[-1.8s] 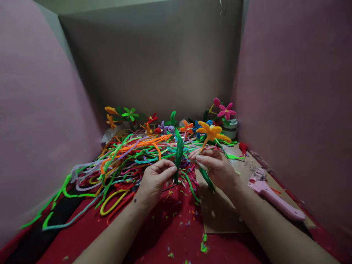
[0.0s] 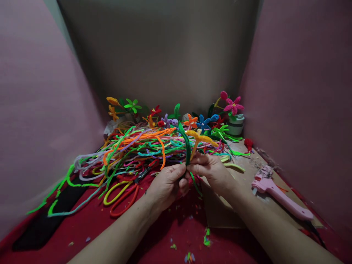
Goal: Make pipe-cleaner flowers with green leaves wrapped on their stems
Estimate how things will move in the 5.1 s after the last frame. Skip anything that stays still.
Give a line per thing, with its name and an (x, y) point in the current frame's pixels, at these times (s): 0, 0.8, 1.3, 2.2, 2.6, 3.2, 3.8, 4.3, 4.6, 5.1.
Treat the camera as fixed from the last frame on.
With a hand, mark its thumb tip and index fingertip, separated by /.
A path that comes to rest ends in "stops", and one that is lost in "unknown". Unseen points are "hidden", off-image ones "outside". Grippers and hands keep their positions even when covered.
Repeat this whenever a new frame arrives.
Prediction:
yellow-orange pipe-cleaner flower: (197, 141) (198, 141) (197, 144) (199, 140) (204, 144) (203, 146) (201, 139) (196, 136) (202, 140) (199, 141)
dark green pipe-cleaner leaf: (187, 144) (188, 144) (187, 145) (190, 147) (193, 148) (194, 157) (201, 149) (202, 148) (212, 154) (194, 155)
left hand: (186, 164)/(188, 179) (188, 170)/(190, 178) (189, 175)/(189, 181) (188, 169)/(189, 180) (185, 167)/(187, 173) (187, 180)/(186, 185) (187, 170)/(189, 170) (185, 170)/(183, 184) (187, 178)/(185, 189) (188, 174)/(190, 180)
right hand: (187, 168)/(185, 167) (185, 165)/(185, 165) (185, 166)/(181, 165) (188, 168)/(187, 161) (187, 165)/(182, 158) (187, 175)/(186, 168) (187, 167)/(188, 161) (187, 167)/(184, 160) (186, 173)/(184, 169) (186, 167)/(184, 157)

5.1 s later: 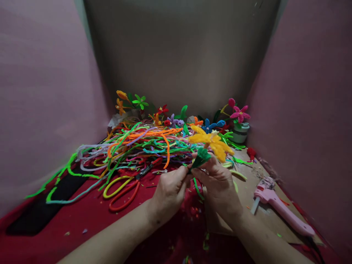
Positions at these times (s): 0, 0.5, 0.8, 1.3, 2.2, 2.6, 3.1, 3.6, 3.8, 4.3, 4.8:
yellow-orange pipe-cleaner flower: (209, 144) (214, 143) (214, 142) (208, 146) (214, 144) (217, 145) (216, 149) (218, 148) (215, 145) (213, 142) (213, 141)
dark green pipe-cleaner leaf: (201, 157) (205, 152) (205, 150) (194, 148) (203, 145) (201, 146) (199, 156) (203, 154) (206, 151) (217, 157) (215, 153)
left hand: (194, 176)/(195, 182) (194, 182)/(193, 193) (196, 180)/(195, 191) (192, 171)/(190, 173) (190, 174)/(193, 169) (190, 170)/(189, 181) (193, 178)/(190, 186) (193, 174)/(195, 175) (190, 170)/(189, 181) (192, 179)/(189, 189) (188, 171)/(188, 182)
right hand: (193, 168)/(192, 158) (196, 177)/(193, 169) (194, 173)/(192, 167) (191, 170)/(189, 166) (194, 168)/(191, 161) (190, 168)/(186, 162) (192, 174)/(189, 166) (193, 167)/(191, 162) (192, 168)/(187, 160) (192, 175)/(190, 168) (190, 167)/(189, 166)

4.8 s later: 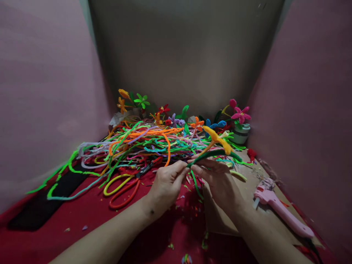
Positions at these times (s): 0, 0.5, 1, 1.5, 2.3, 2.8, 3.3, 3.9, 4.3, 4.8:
yellow-orange pipe-cleaner flower: (215, 141) (210, 134) (217, 139) (215, 139) (214, 133) (217, 142) (215, 133) (217, 142) (217, 140) (217, 144)
dark green pipe-cleaner leaf: (216, 153) (212, 146) (208, 143) (202, 145) (204, 152) (211, 155) (211, 139) (207, 142) (203, 144) (202, 150)
left hand: (189, 170)/(188, 181) (192, 167)/(188, 179) (193, 173)/(193, 181) (193, 175)/(194, 184) (192, 171)/(191, 181) (190, 172)/(191, 179) (192, 171)/(192, 177) (195, 173)/(194, 182) (191, 169)/(190, 176) (193, 174)/(192, 181)

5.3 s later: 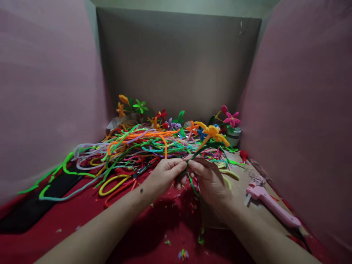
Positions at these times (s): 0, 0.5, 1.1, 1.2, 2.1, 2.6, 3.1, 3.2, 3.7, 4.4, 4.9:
yellow-orange pipe-cleaner flower: (211, 136) (203, 131) (213, 135) (209, 134) (206, 139) (223, 123) (217, 131) (216, 131) (216, 139) (213, 134) (211, 130)
dark green pipe-cleaner leaf: (202, 149) (206, 141) (204, 139) (198, 141) (195, 146) (208, 129) (206, 140) (204, 141) (206, 146) (212, 144) (209, 141)
left hand: (188, 165)/(189, 177) (189, 164)/(188, 174) (190, 168)/(190, 178) (190, 167)/(189, 176) (186, 173)/(188, 178) (196, 161)/(197, 169) (197, 163)/(197, 168) (196, 164)/(197, 169) (192, 167)/(194, 172) (194, 164)/(194, 171) (195, 163)/(194, 169)

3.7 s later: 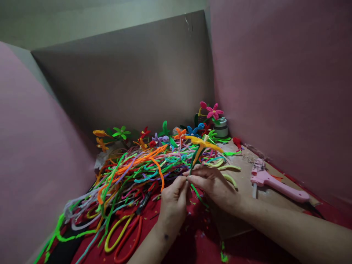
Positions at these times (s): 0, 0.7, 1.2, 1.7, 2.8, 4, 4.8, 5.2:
yellow-orange pipe-cleaner flower: (202, 147) (197, 142) (195, 140) (194, 142) (203, 144) (198, 140) (192, 139) (200, 143)
dark green pipe-cleaner leaf: (196, 156) (200, 153) (197, 151) (189, 151) (193, 152) (198, 154) (189, 148) (193, 150)
right hand: (188, 178)/(185, 186) (191, 175)/(192, 182) (189, 178)/(189, 182) (190, 178)/(190, 177) (191, 177)/(186, 180) (190, 179)/(181, 176) (188, 178)/(183, 177) (189, 177)/(188, 178)

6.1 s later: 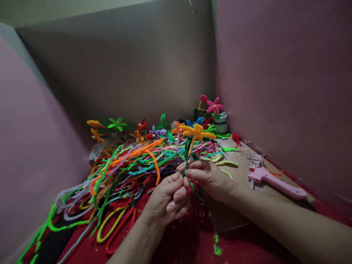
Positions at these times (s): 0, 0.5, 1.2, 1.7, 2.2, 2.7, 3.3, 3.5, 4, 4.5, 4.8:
yellow-orange pipe-cleaner flower: (196, 136) (198, 138) (194, 141) (194, 138) (199, 136) (196, 138) (195, 137) (203, 139) (197, 139) (200, 139) (182, 149)
dark green pipe-cleaner leaf: (187, 149) (192, 148) (193, 151) (200, 147) (194, 143) (189, 146) (187, 151) (193, 150) (193, 151) (204, 151) (191, 155)
left hand: (185, 177)/(187, 183) (189, 180)/(187, 172) (181, 178)/(184, 176) (185, 174)/(186, 181) (183, 176)/(185, 183) (186, 181)/(188, 182) (185, 177)/(186, 184) (186, 179)/(188, 176) (185, 175)/(188, 181) (186, 177)/(187, 187) (187, 182)/(182, 181)
right hand: (186, 173)/(181, 171) (187, 171)/(188, 168) (183, 175)/(181, 174) (186, 174)/(181, 176) (186, 177)/(181, 174) (186, 173)/(186, 171) (184, 176)/(180, 171) (186, 172)/(184, 173) (184, 173)/(178, 169) (184, 173)/(180, 174) (181, 189)/(183, 193)

